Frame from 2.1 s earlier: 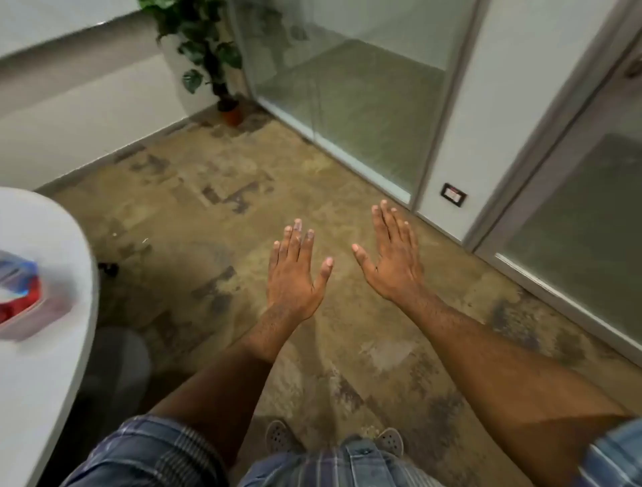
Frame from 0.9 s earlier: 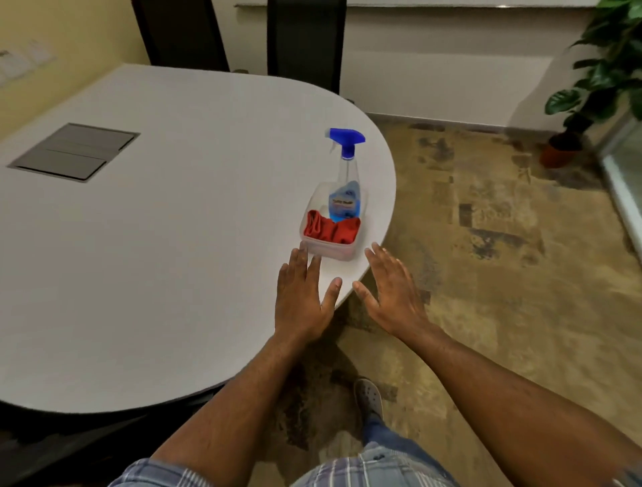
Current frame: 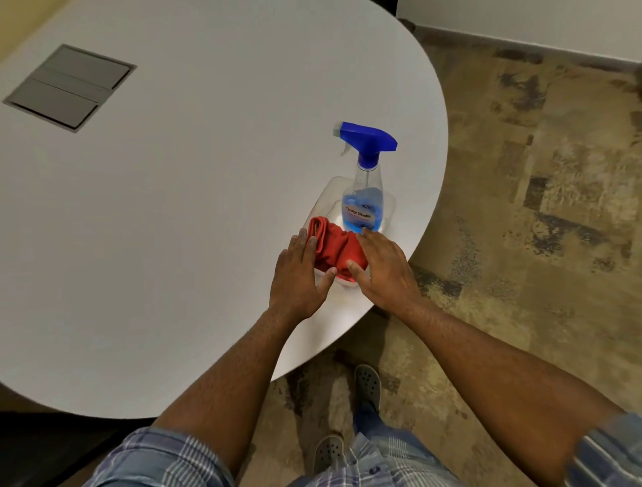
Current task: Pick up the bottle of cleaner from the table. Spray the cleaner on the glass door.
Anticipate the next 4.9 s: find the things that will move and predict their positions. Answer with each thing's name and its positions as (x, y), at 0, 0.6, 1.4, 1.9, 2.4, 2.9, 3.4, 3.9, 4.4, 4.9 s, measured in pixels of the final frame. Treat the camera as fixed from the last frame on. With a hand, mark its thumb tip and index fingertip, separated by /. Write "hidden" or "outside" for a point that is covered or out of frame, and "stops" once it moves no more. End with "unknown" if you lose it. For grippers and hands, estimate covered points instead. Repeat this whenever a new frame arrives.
spray bottle with blue trigger head: (365, 187) (365, 187) (405, 160) (507, 381) outside hidden hidden hidden hidden hidden
left hand: (336, 267)/(311, 231) (356, 277)/(308, 231) (386, 276)/(324, 207) outside/(433, 334) outside unknown
right hand: (347, 259)/(362, 231) (345, 176)/(363, 163) (378, 118)/(389, 93) (501, 466)/(527, 382) unknown

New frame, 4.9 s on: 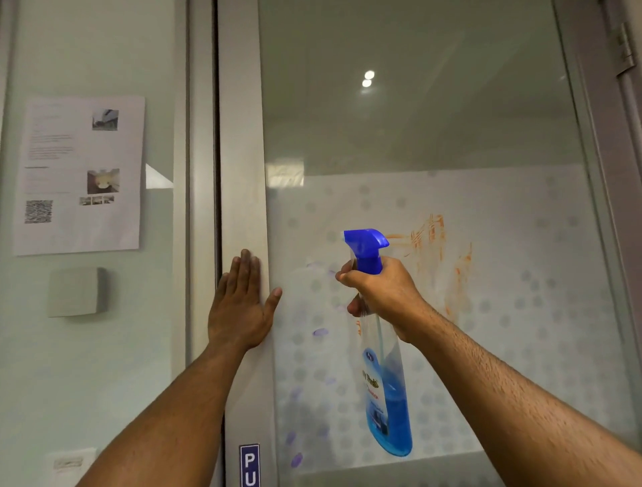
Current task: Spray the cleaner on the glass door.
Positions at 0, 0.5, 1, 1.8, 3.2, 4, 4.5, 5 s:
spray bottle with blue trigger head: (379, 343) (373, 313) (368, 311) (484, 284) (561, 423) (463, 482) outside (404, 356)
right hand: (340, 276)/(346, 273) (342, 251)/(350, 249) (337, 250)/(345, 245) (454, 224)/(462, 221) (533, 349)/(542, 349) (430, 410)/(429, 393) (348, 437)/(354, 427) (369, 304)/(374, 304)

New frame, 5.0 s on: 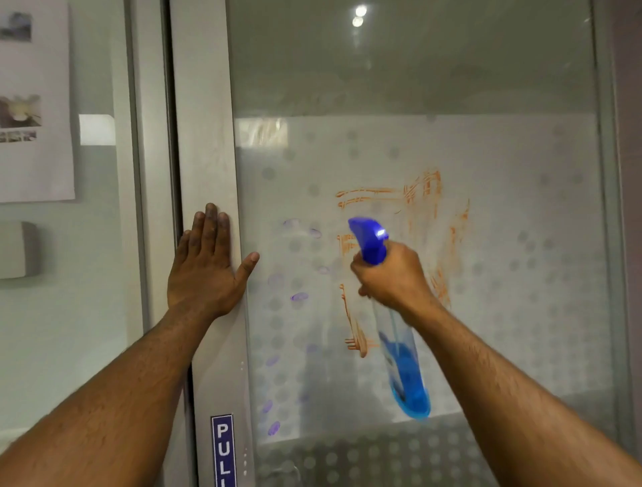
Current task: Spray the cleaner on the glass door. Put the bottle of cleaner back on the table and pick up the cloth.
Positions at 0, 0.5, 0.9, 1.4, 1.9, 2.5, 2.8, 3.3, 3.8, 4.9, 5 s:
spray bottle with blue trigger head: (391, 321) (495, 309) (507, 409) (403, 388) outside outside hidden hidden hidden hidden hidden
left hand: (251, 252)/(217, 210) (252, 252)/(218, 211) (253, 253)/(217, 211) (255, 254)/(216, 212) (252, 397)/(219, 343) outside unknown
right hand: (354, 265)/(359, 265) (467, 247)/(475, 246) (465, 337)/(468, 336) (376, 318)/(374, 302) (338, 477)/(337, 442) outside unknown

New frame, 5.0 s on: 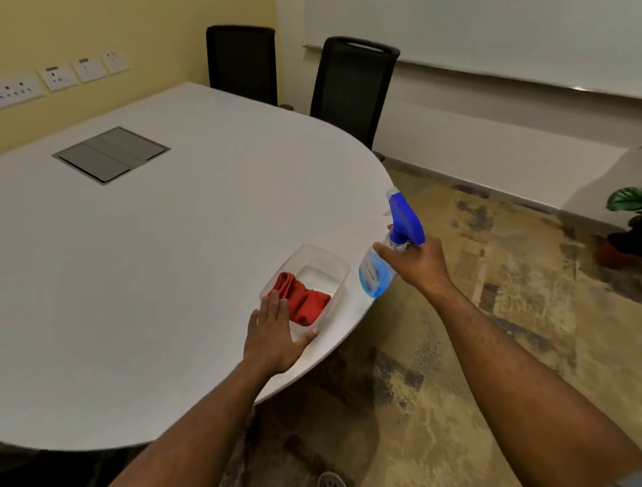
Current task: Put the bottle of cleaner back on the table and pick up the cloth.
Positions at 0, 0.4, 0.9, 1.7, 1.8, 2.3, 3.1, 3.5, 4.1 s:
spray bottle with blue trigger head: (387, 251) (362, 229) (358, 224) (358, 224) (358, 224) (358, 224) (358, 224) (358, 224) hidden
red cloth: (302, 299) (302, 299) (302, 299) (293, 300) (295, 298) (305, 284) (327, 283) (476, 402) hidden
left hand: (316, 325)/(281, 292) (307, 317)/(266, 292) (302, 311)/(269, 291) (280, 298)/(281, 295) (279, 292)/(282, 290) (289, 295)/(289, 273) (340, 240)/(347, 236) (582, 404)/(598, 384) unknown
right hand: (375, 244)/(391, 232) (352, 224)/(363, 214) (349, 226)/(374, 217) (301, 304)/(309, 297) (310, 290)/(314, 288) (313, 261)/(319, 262) (325, 306)/(333, 300) (475, 485)/(480, 477) unknown

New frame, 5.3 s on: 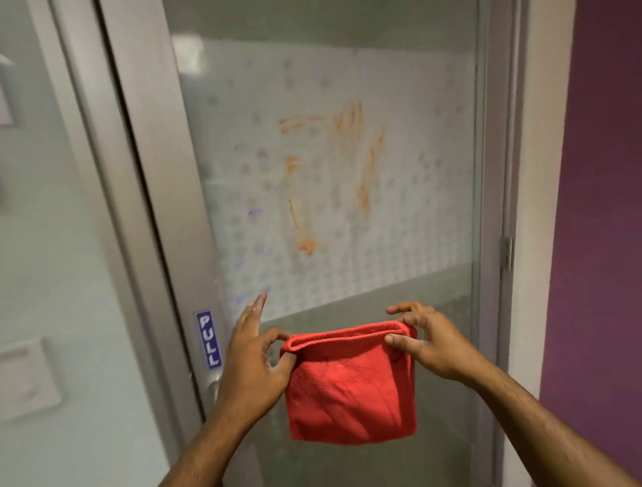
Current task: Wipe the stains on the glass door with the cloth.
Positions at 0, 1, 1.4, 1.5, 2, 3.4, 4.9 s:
red cloth: (351, 385) (423, 112) (413, 106) (412, 104) (420, 102) (401, 116) (374, 77)
left hand: (300, 345)/(300, 340) (392, 81)/(386, 75) (380, 64)/(365, 49) (371, 58)/(355, 34) (321, 44)/(309, 3) (322, 44)/(306, 1) (227, 51)/(201, 15)
right hand: (387, 332)/(396, 337) (454, 62)/(456, 58) (395, 85)/(415, 54) (391, 84)/(412, 53) (399, 90)/(404, 61) (379, 109)/(380, 84) (348, 56)/(351, 26)

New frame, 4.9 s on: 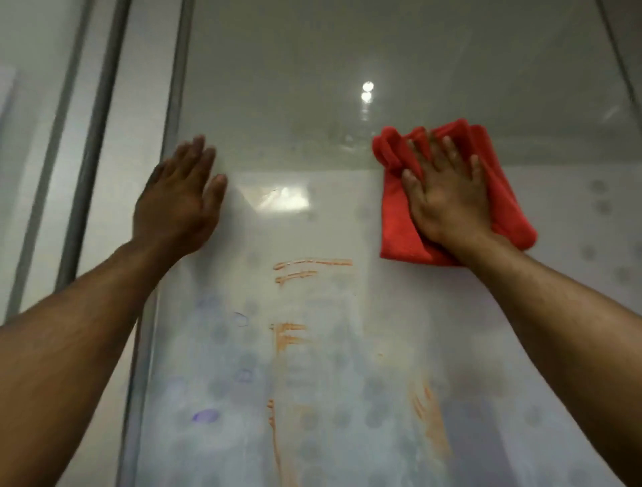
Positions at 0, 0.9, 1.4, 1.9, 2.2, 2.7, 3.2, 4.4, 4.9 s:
red cloth: (449, 196) (301, 341) (262, 318) (254, 203) (262, 299) (230, 365) (327, 260) (484, 396) hidden
left hand: (220, 177)/(206, 144) (156, 207)/(145, 167) (138, 208)/(127, 167) (141, 210)/(133, 170) (135, 210)/(134, 175) (139, 216)/(135, 178) (146, 239)/(138, 199) (134, 332)/(120, 297) unknown
right hand: (402, 172)/(406, 136) (265, 324)/(246, 287) (215, 321)/(197, 282) (202, 200)/(197, 164) (215, 303)/(191, 281) (187, 412)/(154, 381) (264, 258)/(283, 207) (447, 387)/(428, 337) unknown

